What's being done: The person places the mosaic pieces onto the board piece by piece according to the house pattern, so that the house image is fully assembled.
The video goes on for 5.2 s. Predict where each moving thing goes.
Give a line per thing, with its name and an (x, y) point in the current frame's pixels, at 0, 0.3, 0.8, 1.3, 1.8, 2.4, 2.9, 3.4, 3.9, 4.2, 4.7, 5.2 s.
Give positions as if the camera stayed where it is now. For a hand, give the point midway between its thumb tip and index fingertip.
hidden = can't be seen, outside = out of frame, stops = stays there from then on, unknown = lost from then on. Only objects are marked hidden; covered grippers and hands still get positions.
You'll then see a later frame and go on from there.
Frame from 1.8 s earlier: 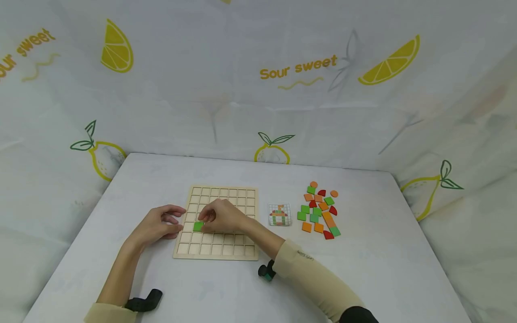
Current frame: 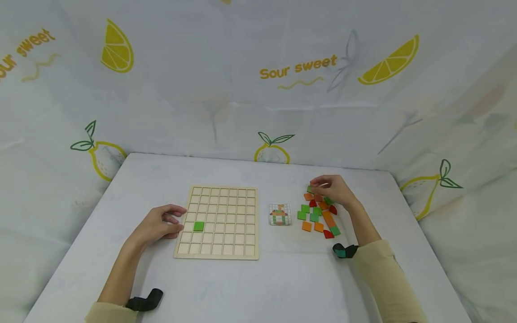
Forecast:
green square tile: (310, 189) (311, 190) (311, 190) (310, 190) (311, 189) (304, 186) (283, 187) (259, 193) (238, 201) (219, 210) (200, 228) (196, 233)
right hand: (317, 188) (318, 190) (319, 191) (318, 192) (319, 192) (310, 188) (290, 190) (267, 196) (245, 204) (226, 214) (205, 232) (202, 237)

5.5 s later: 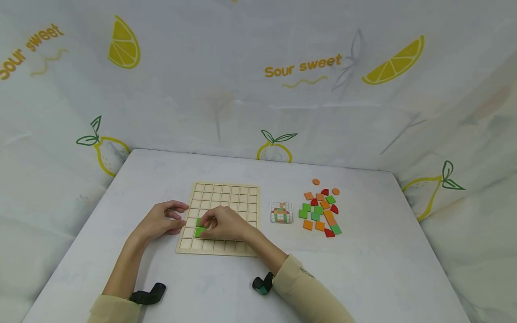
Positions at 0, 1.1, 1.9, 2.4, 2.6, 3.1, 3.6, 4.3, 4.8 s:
right hand: (205, 233) (223, 226) (293, 195) (329, 194) (335, 195) (338, 199) (338, 200) (337, 200) (330, 194)

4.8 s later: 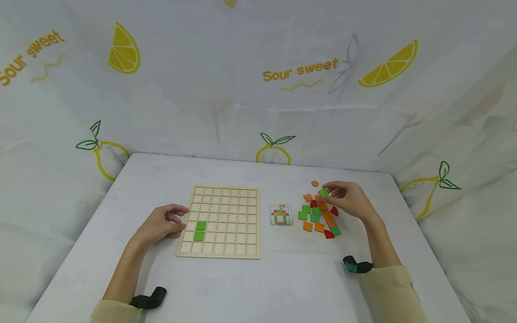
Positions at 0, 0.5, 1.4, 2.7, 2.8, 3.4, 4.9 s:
green square tile: (323, 193) (299, 193) (247, 206) (199, 238) (198, 240) (196, 246) (197, 247)
right hand: (328, 195) (305, 196) (251, 209) (204, 242) (203, 244) (200, 248) (240, 214)

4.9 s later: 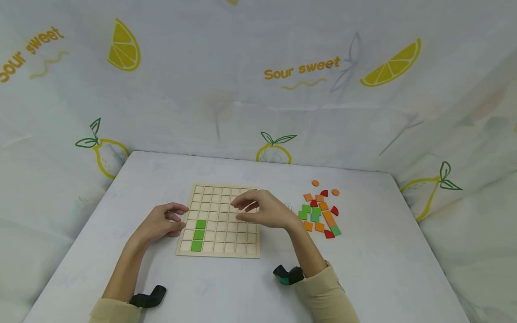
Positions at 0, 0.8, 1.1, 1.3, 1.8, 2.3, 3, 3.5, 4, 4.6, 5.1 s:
pale orange square tile: (308, 197) (308, 197) (308, 197) (308, 197) (308, 197) (308, 197) (308, 196) (308, 196) (306, 196) (306, 192) (294, 191)
right hand: (240, 213) (285, 198) (303, 196) (310, 195) (316, 194) (315, 197) (314, 197) (313, 198) (312, 199) (312, 194) (300, 194)

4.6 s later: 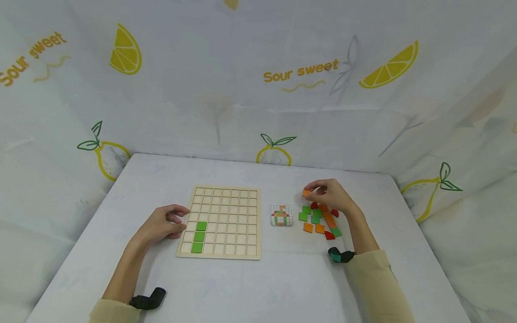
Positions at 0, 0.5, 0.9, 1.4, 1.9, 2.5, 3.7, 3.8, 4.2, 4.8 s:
pale orange square tile: (306, 193) (294, 192) (280, 196) (256, 202) (230, 213) (211, 231) (209, 246) stops
right hand: (312, 195) (300, 196) (285, 200) (260, 206) (233, 217) (213, 235) (214, 249) (215, 249) (214, 250) (228, 234)

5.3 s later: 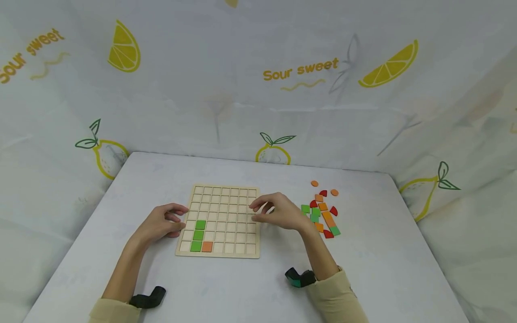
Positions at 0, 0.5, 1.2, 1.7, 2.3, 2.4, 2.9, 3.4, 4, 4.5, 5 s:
bright orange square tile: (306, 226) (306, 226) (306, 226) (307, 226) (306, 227) (307, 227) (307, 228) (306, 228) (299, 223) (280, 218) (262, 219)
right hand: (257, 216) (284, 216) (310, 223) (313, 228) (312, 230) (313, 230) (313, 232) (314, 232) (308, 228) (288, 223) (268, 223)

